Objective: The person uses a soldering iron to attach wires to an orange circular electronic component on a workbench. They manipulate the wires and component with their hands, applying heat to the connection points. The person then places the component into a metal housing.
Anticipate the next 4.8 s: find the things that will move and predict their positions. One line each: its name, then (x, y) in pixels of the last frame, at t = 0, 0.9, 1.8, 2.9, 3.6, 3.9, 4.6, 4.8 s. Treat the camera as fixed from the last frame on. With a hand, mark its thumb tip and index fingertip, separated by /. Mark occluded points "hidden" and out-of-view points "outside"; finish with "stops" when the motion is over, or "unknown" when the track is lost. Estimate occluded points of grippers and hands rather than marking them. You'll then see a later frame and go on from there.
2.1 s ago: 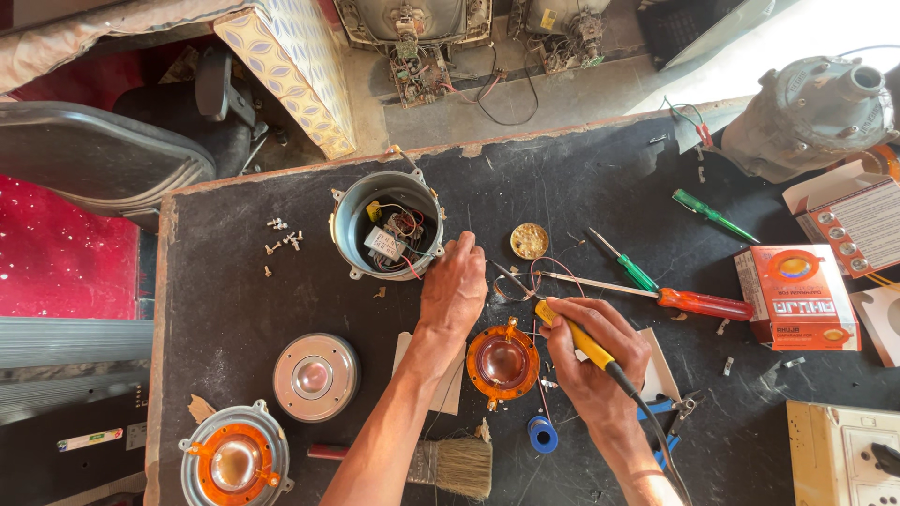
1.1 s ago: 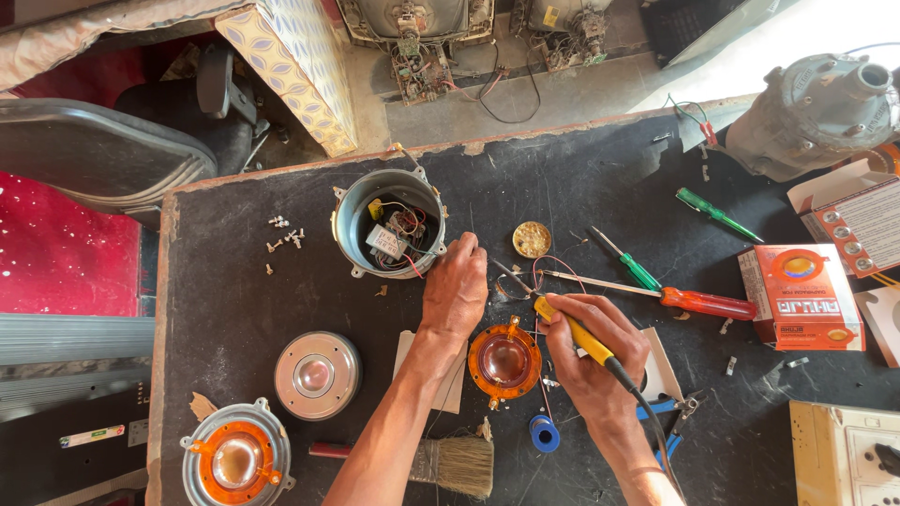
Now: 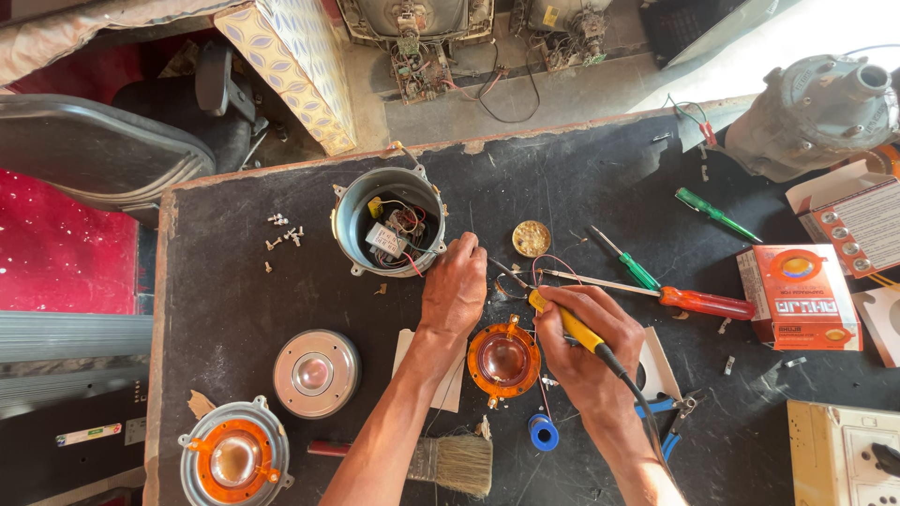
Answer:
yellow soldering iron: (565, 320) (564, 321) (581, 327) (580, 329) (589, 327) (624, 307) (553, 292) (531, 291)
left hand: (475, 268)/(478, 263) (475, 267)/(479, 262) (475, 261)/(477, 258) (476, 266)/(480, 250) (479, 276)/(487, 257) (503, 280)/(497, 274) (480, 290)/(485, 297) (477, 289)/(482, 299)
right hand: (550, 305)/(544, 289) (548, 305)/(544, 287) (567, 310)/(557, 295) (565, 313)/(556, 298) (577, 309)/(568, 290) (609, 304)/(608, 275) (515, 299)/(535, 277) (491, 299)/(512, 276)

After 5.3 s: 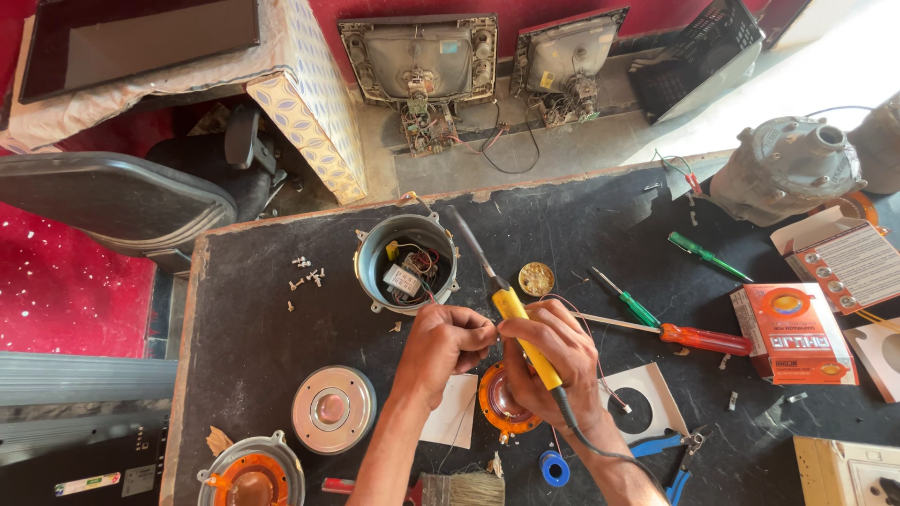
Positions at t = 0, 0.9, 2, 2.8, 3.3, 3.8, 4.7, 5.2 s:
yellow soldering iron: (526, 337) (615, 343) (592, 330) (573, 348) (569, 346) stops
left hand: (494, 328)/(494, 340) (495, 313)/(492, 299) (490, 300)/(489, 287) (488, 300)/(489, 287) stops
right hand: (508, 338)/(505, 325) (595, 335)/(601, 311) (576, 320)/(576, 301) (562, 340)/(556, 317) (559, 342)/(553, 317) (567, 336)/(559, 311) (563, 338)/(556, 312) (559, 337)/(553, 310)

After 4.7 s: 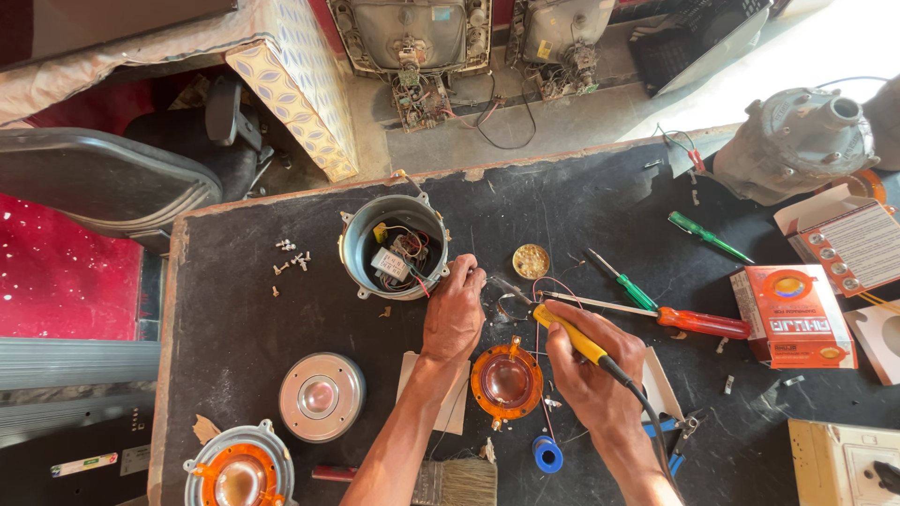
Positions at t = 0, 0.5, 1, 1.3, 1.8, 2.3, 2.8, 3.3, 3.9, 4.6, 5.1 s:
yellow soldering iron: (570, 333) (568, 330) (606, 335) (634, 374) (650, 408) (620, 352) (572, 339) (560, 338) (564, 343) (656, 312) (662, 283)
left hand: (477, 287)/(485, 274) (476, 289)/(485, 274) (486, 289)/(485, 256) (493, 303)/(479, 243) (473, 309)/(483, 287) (462, 304)/(470, 278) (462, 302)/(470, 278) (463, 301)/(470, 277) (464, 298)/(469, 277) (461, 300)/(468, 274) (468, 309)/(482, 272)
right hand: (559, 329)/(553, 301) (556, 328)/(550, 300) (574, 325)/(570, 299) (585, 332)/(579, 304) (586, 341)/(581, 313) (572, 336)/(565, 312) (548, 334)/(544, 310) (544, 337)/(535, 309) (544, 337)/(534, 308) (641, 296)/(625, 286) (668, 265)/(638, 262)

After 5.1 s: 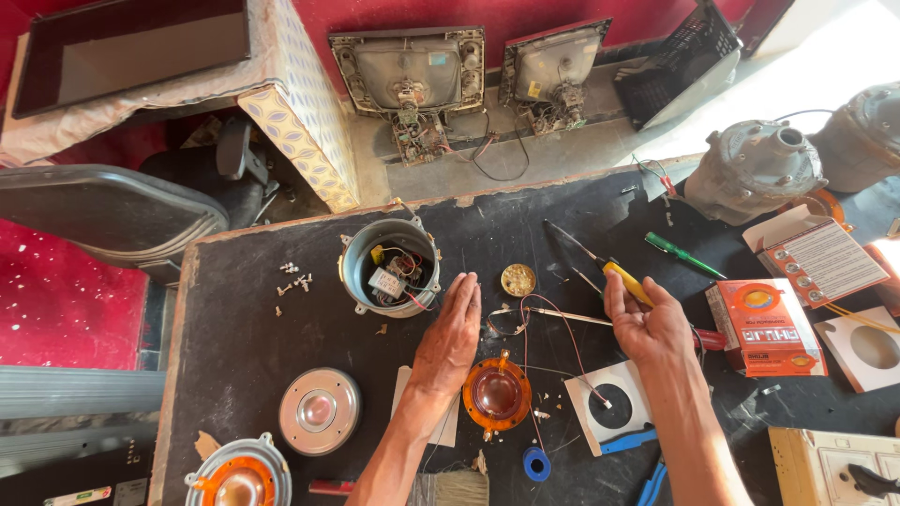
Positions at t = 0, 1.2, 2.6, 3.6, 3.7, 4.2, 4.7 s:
yellow soldering iron: (629, 284) (487, 429) stops
gray metal housing cover with orange diaphragm: (239, 481) (239, 481) (239, 481) (220, 488) (224, 485) (204, 462) (294, 390)
round silver speaker magnet: (319, 412) (319, 412) (319, 412) (319, 412) (319, 412) (299, 411) (292, 480)
left hand: (462, 319)/(474, 284) (422, 460)/(403, 412) outside/(286, 489) outside outside/(203, 502) (143, 493)/(170, 474) (230, 395)/(253, 383)
right hand: (648, 277)/(621, 276) (568, 440)/(599, 399) (689, 341)/(693, 307) outside/(332, 457) outside/(282, 428) (287, 464)/(269, 380) outside/(296, 439)

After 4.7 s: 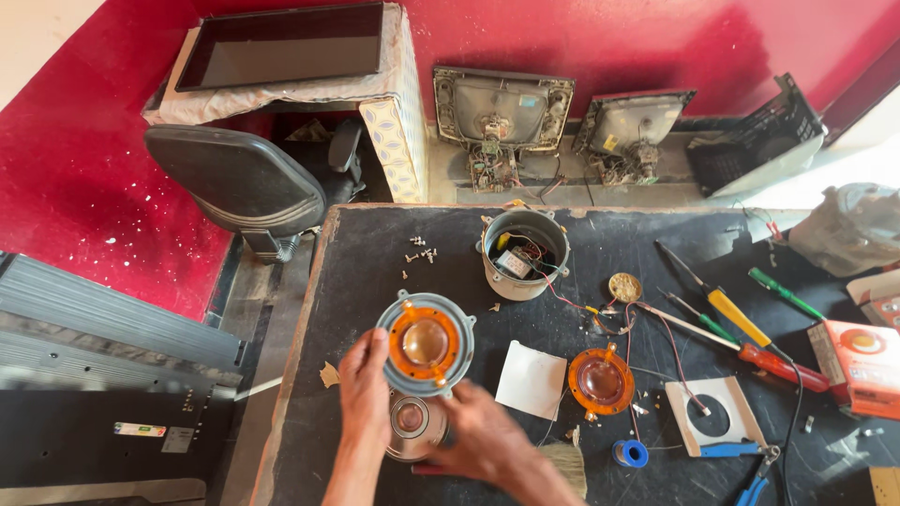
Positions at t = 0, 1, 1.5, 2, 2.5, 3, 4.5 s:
gray metal housing cover with orange diaphragm: (425, 343) (504, 373) (501, 369) (501, 369) (501, 369) (501, 369) (518, 368)
white paper square: (532, 379) (563, 420) (568, 430) stops
small round flux tin: (624, 287) (624, 287) (624, 287) (624, 287) (624, 287) (624, 287) (580, 372)
thin red and black lead wires: (561, 295) (561, 295) (561, 295) (531, 324) (562, 309) stops
left hand: (373, 335)/(386, 331) (470, 346)/(470, 350) (457, 357)/(444, 331) (503, 400)/(495, 363) (495, 380)/(501, 344) (477, 421)/(479, 383) (515, 362)/(498, 355)
right hand: (422, 454)/(424, 385) (548, 412)/(554, 390) (600, 316)/(617, 298) (570, 354)/(567, 346) (600, 374)/(600, 354) (684, 399)/(693, 383) (554, 391)/(598, 328)

